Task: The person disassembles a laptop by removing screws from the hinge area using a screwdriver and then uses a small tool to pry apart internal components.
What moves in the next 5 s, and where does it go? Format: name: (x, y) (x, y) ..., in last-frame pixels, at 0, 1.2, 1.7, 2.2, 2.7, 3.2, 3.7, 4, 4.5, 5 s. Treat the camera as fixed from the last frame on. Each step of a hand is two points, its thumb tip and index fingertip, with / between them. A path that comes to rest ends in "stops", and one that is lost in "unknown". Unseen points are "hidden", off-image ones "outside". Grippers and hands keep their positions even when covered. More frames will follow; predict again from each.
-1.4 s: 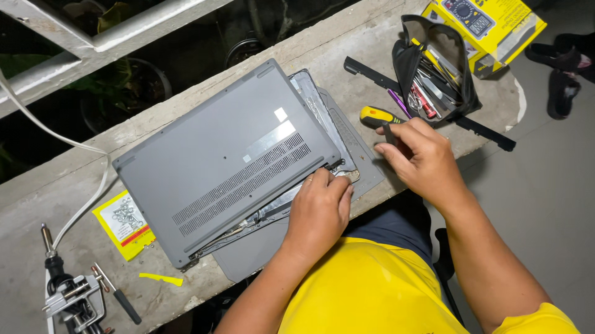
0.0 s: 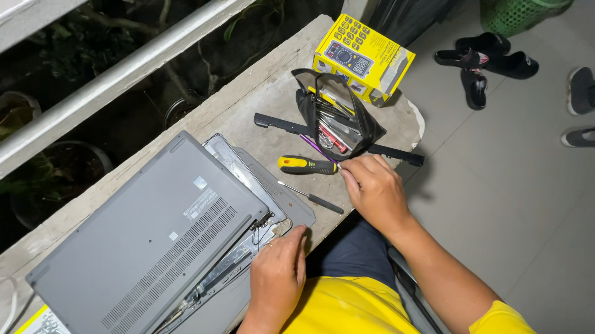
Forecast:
purple craft knife: (321, 151) (347, 192) (325, 217) (311, 222) (306, 221) (308, 213) (322, 209) (322, 207) (323, 215) (315, 236)
left hand: (303, 241)/(304, 228) (284, 255)/(283, 256) (278, 253)/(273, 237) (276, 254)/(272, 238) (274, 258)/(270, 240) (275, 256)/(271, 240) stops
right hand: (343, 169)/(342, 167) (324, 209)/(329, 203) (302, 221)/(304, 215) (291, 222)/(296, 221) (289, 221)/(292, 223) (293, 219)/(295, 218) (300, 216)/(305, 211) (301, 215)/(306, 209) (299, 219)/(304, 214) (291, 227)/(301, 228)

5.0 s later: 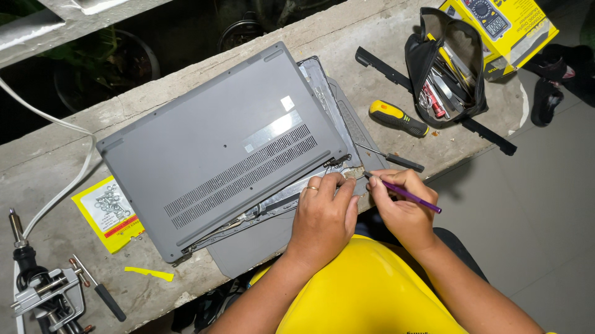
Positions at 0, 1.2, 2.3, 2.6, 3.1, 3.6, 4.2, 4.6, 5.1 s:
purple craft knife: (402, 191) (407, 179) (409, 178) (399, 178) (396, 170) (377, 170) (385, 155) (411, 157) (392, 159)
left hand: (355, 197)/(354, 180) (357, 197)/(355, 180) (355, 197)/(353, 181) (355, 201)/(353, 183) (351, 207)/(348, 183) (350, 208)/(346, 183) (350, 208)/(347, 182) (351, 205)/(348, 183) (349, 203)/(349, 183)
right hand: (372, 176)/(383, 180) (373, 172)/(381, 175) (377, 169)/(385, 168) (372, 171)/(379, 169) (370, 169)/(374, 166) (366, 171)/(368, 169) (367, 167)/(372, 159) (379, 164)/(384, 159) (368, 165)/(372, 159)

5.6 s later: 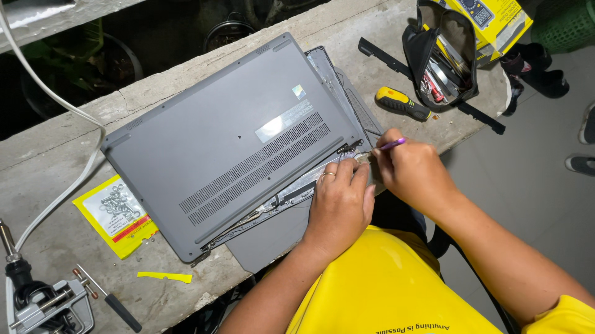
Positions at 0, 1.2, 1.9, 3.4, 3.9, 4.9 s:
purple craft knife: (386, 147) (416, 140) (386, 152) (397, 137) stops

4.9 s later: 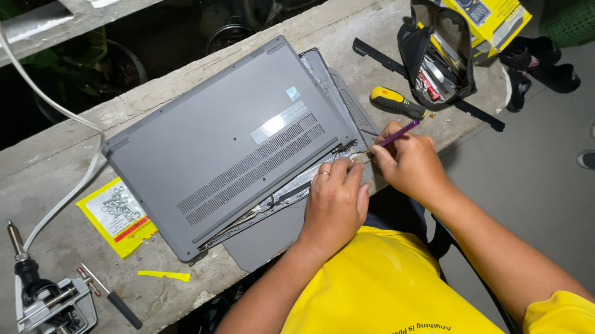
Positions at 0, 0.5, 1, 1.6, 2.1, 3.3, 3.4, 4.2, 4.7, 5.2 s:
purple craft knife: (393, 137) (404, 137) (407, 144) (399, 149) (387, 159) (405, 142) (409, 142) (414, 147) (414, 152) (413, 158)
right hand: (374, 148)/(381, 144) (378, 147)/(381, 145) (380, 150)/(384, 148) (378, 152)/(380, 150) (372, 155)/(377, 157) (380, 148)/(384, 148) stops

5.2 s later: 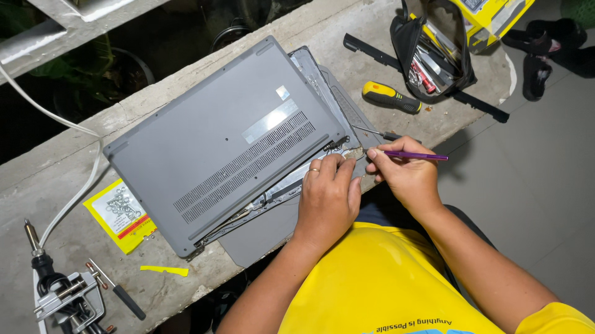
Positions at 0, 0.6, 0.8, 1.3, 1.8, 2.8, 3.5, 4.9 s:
purple craft knife: (406, 155) (406, 153) (408, 155) (405, 160) (408, 159) (409, 160) (402, 177) (393, 177)
left hand: (357, 179)/(354, 161) (358, 177)/(353, 157) (354, 166)/(350, 148) (354, 158)/(355, 149) (353, 154)/(352, 150) (355, 152)/(354, 150) (357, 146)/(351, 145) (362, 168)/(362, 154)
right hand: (371, 152)/(377, 149) (372, 154)/(376, 147) (375, 153)/(379, 146) (375, 156)/(379, 146) (378, 153)/(382, 146) (381, 154)/(385, 147) (376, 164)/(375, 158) (373, 161)/(375, 160)

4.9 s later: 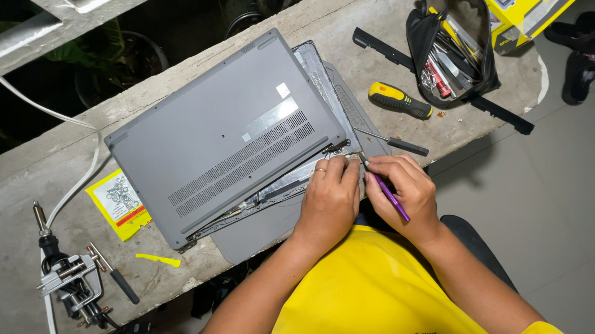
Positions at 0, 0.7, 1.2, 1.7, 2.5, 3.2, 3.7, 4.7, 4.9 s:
purple craft knife: (385, 189) (387, 187) (387, 187) (382, 190) (389, 190) (392, 187) (390, 183) (415, 174) (411, 175)
left hand: (355, 176)/(357, 161) (356, 175)/(359, 164) (356, 175)/(357, 165) (356, 177)/(358, 165) (345, 170)/(346, 162) (342, 170)/(343, 159) (343, 170)/(343, 154) (345, 169)/(347, 155) (332, 176)/(339, 168)
right hand: (366, 170)/(368, 169) (369, 166)/(370, 169) (368, 166)/(370, 169) (366, 167)/(367, 170) (369, 167)/(371, 168) (367, 170)/(369, 169) (366, 166)/(367, 167) (384, 160)/(384, 160) (382, 158)/(382, 157)

